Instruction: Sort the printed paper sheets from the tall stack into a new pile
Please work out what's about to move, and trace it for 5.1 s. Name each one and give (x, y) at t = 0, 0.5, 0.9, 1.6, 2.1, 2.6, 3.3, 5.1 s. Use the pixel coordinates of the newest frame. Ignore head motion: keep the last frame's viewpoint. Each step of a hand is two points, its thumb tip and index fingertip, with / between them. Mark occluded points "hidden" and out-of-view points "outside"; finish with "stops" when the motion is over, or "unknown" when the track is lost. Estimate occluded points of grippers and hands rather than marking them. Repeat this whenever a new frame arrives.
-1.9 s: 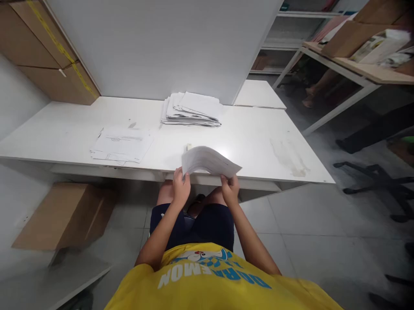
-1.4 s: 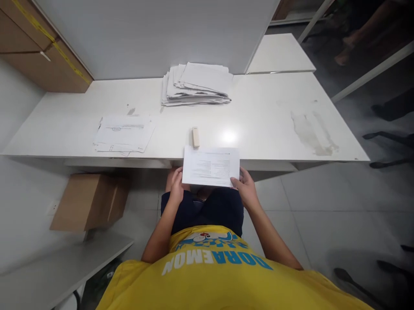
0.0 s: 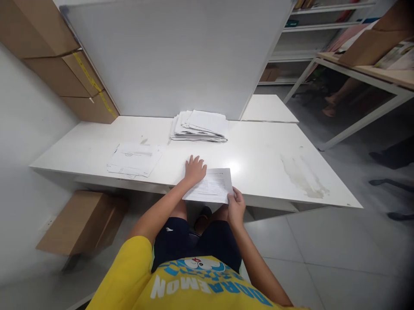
printed paper set with form text: (211, 185) (242, 155) (213, 125) (205, 124) stops
printed paper set with oval mark: (136, 158) (136, 158) (136, 158) (136, 158) (153, 160) (163, 172) (165, 179) (201, 171)
left hand: (206, 167)/(206, 165) (186, 166)/(186, 163) (186, 167)/(187, 164) (175, 165)/(175, 156) (163, 172)/(165, 172) (173, 193)/(174, 196) (151, 190)/(155, 190) (138, 174)/(140, 183)
right hand: (229, 194)/(230, 187) (261, 168)/(265, 158) (229, 129)/(231, 123) (220, 171)/(224, 163) (220, 178)/(224, 171) (186, 189)/(178, 192) (187, 190)/(187, 189) (225, 180)/(229, 177)

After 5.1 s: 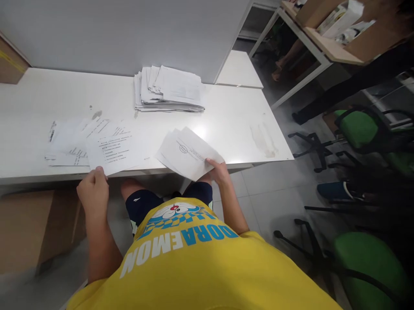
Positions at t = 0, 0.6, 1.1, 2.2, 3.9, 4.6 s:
printed paper set with oval mark: (188, 153) (195, 162) (188, 173) (188, 158) (180, 88) (184, 91)
left hand: (101, 166)/(107, 177) (171, 161)/(172, 158) (163, 169)/(170, 166) (182, 150)/(180, 137) (177, 145)/(175, 135) (176, 144)/(176, 133)
right hand: (207, 157)/(209, 152) (212, 156)/(212, 151) (203, 165)/(202, 165) (204, 158)/(201, 147) (194, 91)/(197, 81) unknown

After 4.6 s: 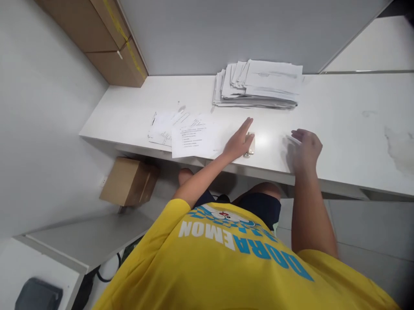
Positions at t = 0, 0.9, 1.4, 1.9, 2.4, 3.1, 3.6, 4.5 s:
printed paper set with bullet list: (194, 137) (194, 137) (192, 133) (194, 154) (205, 160) (277, 136) (283, 146) (277, 135)
left hand: (253, 135)/(255, 123) (176, 134)/(167, 129) (172, 134)/(168, 132) (172, 156)/(169, 156) (183, 170)/(180, 166) (244, 144)/(239, 144) (253, 143)/(247, 140) (246, 136)/(243, 137)

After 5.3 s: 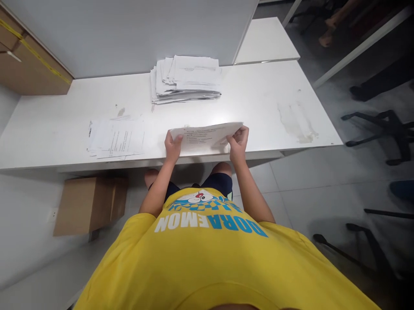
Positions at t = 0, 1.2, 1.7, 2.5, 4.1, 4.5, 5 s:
printed paper set with bullet list: (206, 139) (207, 161) (212, 143) (210, 141) (192, 80) stops
printed paper set with bold text lines: (122, 139) (122, 139) (122, 139) (122, 139) (137, 148) (165, 154) (174, 161)
left hand: (179, 135)/(179, 132) (179, 159)/(176, 154) (194, 141)/(189, 130) (198, 131)/(199, 121) (161, 161)/(146, 150) (159, 172)/(166, 163) (153, 175)/(149, 161)
right hand: (228, 135)/(234, 130) (227, 160)/(222, 147) (232, 147)/(232, 131) (228, 145)/(229, 131) unknown

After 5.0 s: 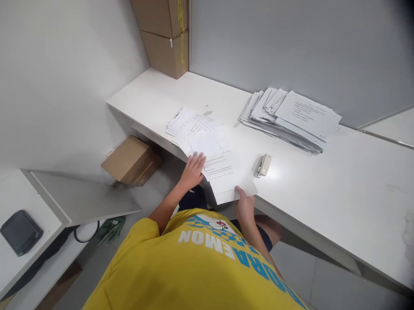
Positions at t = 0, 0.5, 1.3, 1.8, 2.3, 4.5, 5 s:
printed paper set with bold text lines: (228, 175) (229, 176) (243, 170) (261, 171) (279, 181) hidden hidden
left hand: (202, 173)/(207, 160) (199, 171)/(211, 170) (187, 151)/(198, 148) (228, 151)/(226, 132) (245, 162)/(241, 160) unknown
right hand: (237, 186)/(240, 181) (239, 190)/(240, 186) (253, 185)/(257, 180) (296, 186)/(291, 182) (297, 194)/(308, 190) unknown

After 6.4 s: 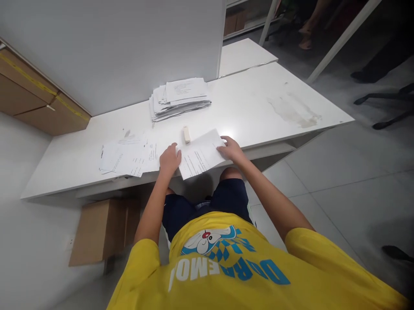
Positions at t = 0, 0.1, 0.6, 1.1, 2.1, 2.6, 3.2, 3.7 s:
printed paper set with bold text lines: (201, 153) (201, 154) (204, 142) (202, 140) (180, 91) (178, 91) (182, 96) (182, 96)
left hand: (179, 151)/(177, 146) (180, 149)/(178, 145) (193, 142)/(188, 129) (189, 143)/(194, 134) (191, 144)/(190, 133) (192, 145)/(191, 133) (194, 145)/(187, 129) (163, 178)/(151, 168)
right hand: (218, 148)/(219, 137) (219, 149)/(222, 138) (219, 137)/(219, 130) (219, 136)/(217, 131) (199, 93)/(195, 86) (194, 87)/(196, 80) (208, 130)/(211, 122) (211, 140)/(214, 130)

